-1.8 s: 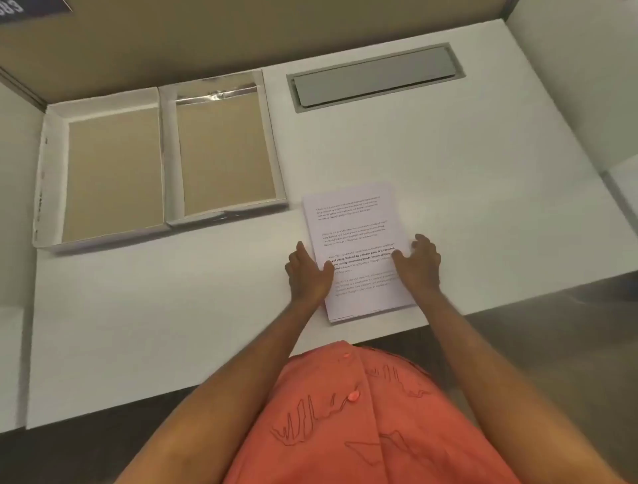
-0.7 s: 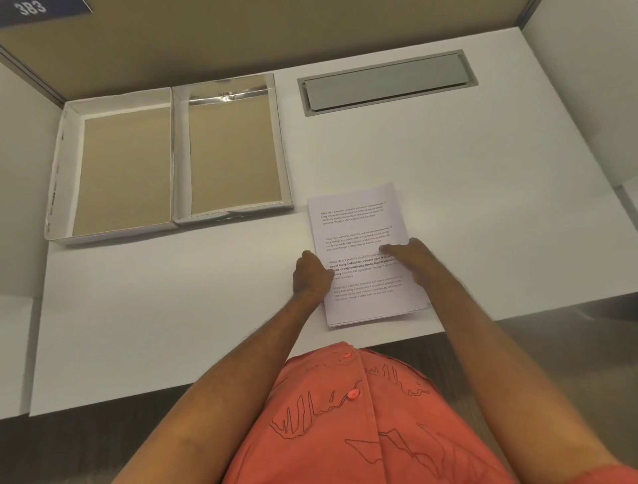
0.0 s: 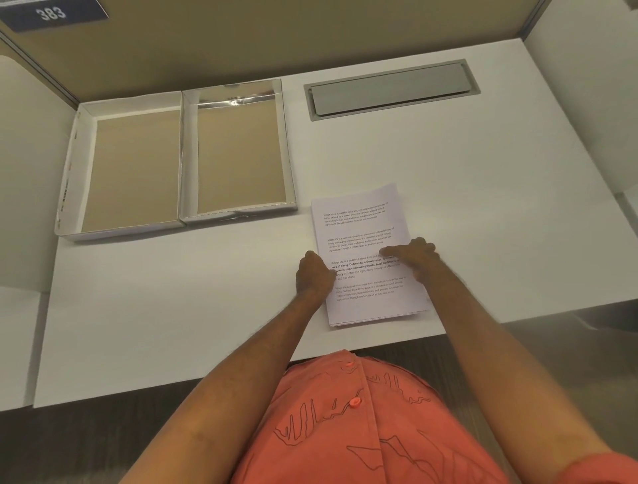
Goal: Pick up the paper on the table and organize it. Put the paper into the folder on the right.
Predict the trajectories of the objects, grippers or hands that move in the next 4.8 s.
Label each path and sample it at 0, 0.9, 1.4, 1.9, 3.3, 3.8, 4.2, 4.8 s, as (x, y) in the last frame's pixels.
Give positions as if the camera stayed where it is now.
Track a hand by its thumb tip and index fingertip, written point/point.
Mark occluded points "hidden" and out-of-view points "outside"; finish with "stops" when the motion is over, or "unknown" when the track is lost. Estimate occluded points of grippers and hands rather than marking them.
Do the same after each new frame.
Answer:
stack of printed white paper: (366, 254) (366, 225) (375, 230) (381, 238) (358, 220) (242, 139) (233, 135) (239, 152)
left hand: (331, 273)/(316, 265) (327, 208)/(327, 202) (340, 229)/(342, 210) (351, 245)/(349, 219) (323, 245)/(321, 232) (215, 160)/(214, 154) (207, 148)/(210, 146) (215, 161)/(215, 161)
right hand: (378, 252)/(406, 247) (395, 222)/(389, 206) (403, 235)/(403, 216) (409, 236)/(415, 208) (379, 235)/(382, 218) (270, 140)/(278, 141) (260, 138)/(267, 140) (265, 153)/(275, 155)

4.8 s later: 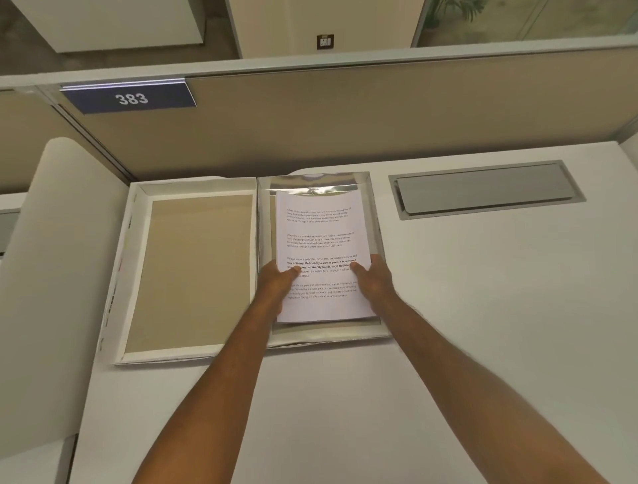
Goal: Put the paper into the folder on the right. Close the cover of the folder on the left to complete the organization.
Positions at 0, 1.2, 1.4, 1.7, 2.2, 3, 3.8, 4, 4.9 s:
white box folder cover: (187, 267) (187, 267) (187, 267) (187, 267) (187, 267) (195, 269) (177, 260) (174, 255) (280, 243)
left hand: (297, 269)/(292, 264) (292, 276)/(288, 256) (291, 275)/(288, 255) (288, 275)/(289, 258) (258, 266)/(256, 252) (111, 327)/(100, 314) (77, 285)/(81, 298) (84, 264)/(77, 280) (323, 246)/(279, 236)
right hand: (355, 262)/(362, 260) (354, 269)/(360, 255) (353, 268)/(360, 255) (357, 280)/(359, 273) (323, 275)/(328, 259) (258, 311)/(254, 288) (254, 315)/(255, 293) (257, 314)/(259, 290) (327, 259)/(324, 240)

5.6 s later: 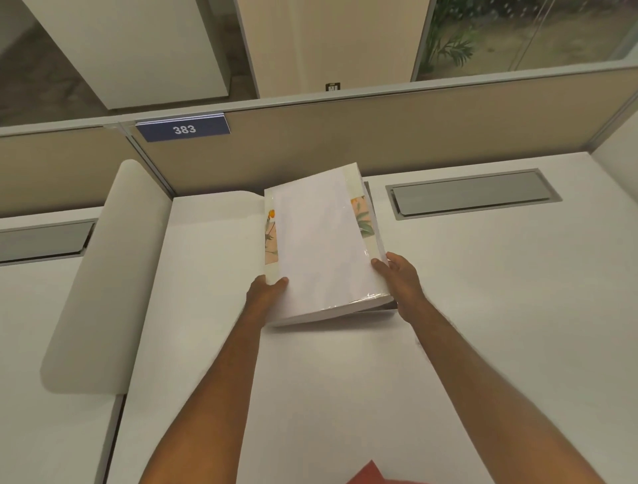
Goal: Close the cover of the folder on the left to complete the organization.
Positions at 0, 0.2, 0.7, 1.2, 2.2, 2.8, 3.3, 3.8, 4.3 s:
right hand: (374, 260)/(382, 255) (383, 264)/(389, 260) (389, 270)/(392, 266) (394, 265)/(391, 275) (391, 279)/(397, 302) (395, 296)/(390, 303) (397, 296)/(392, 306) (395, 306)/(393, 309) (393, 305)/(396, 308)

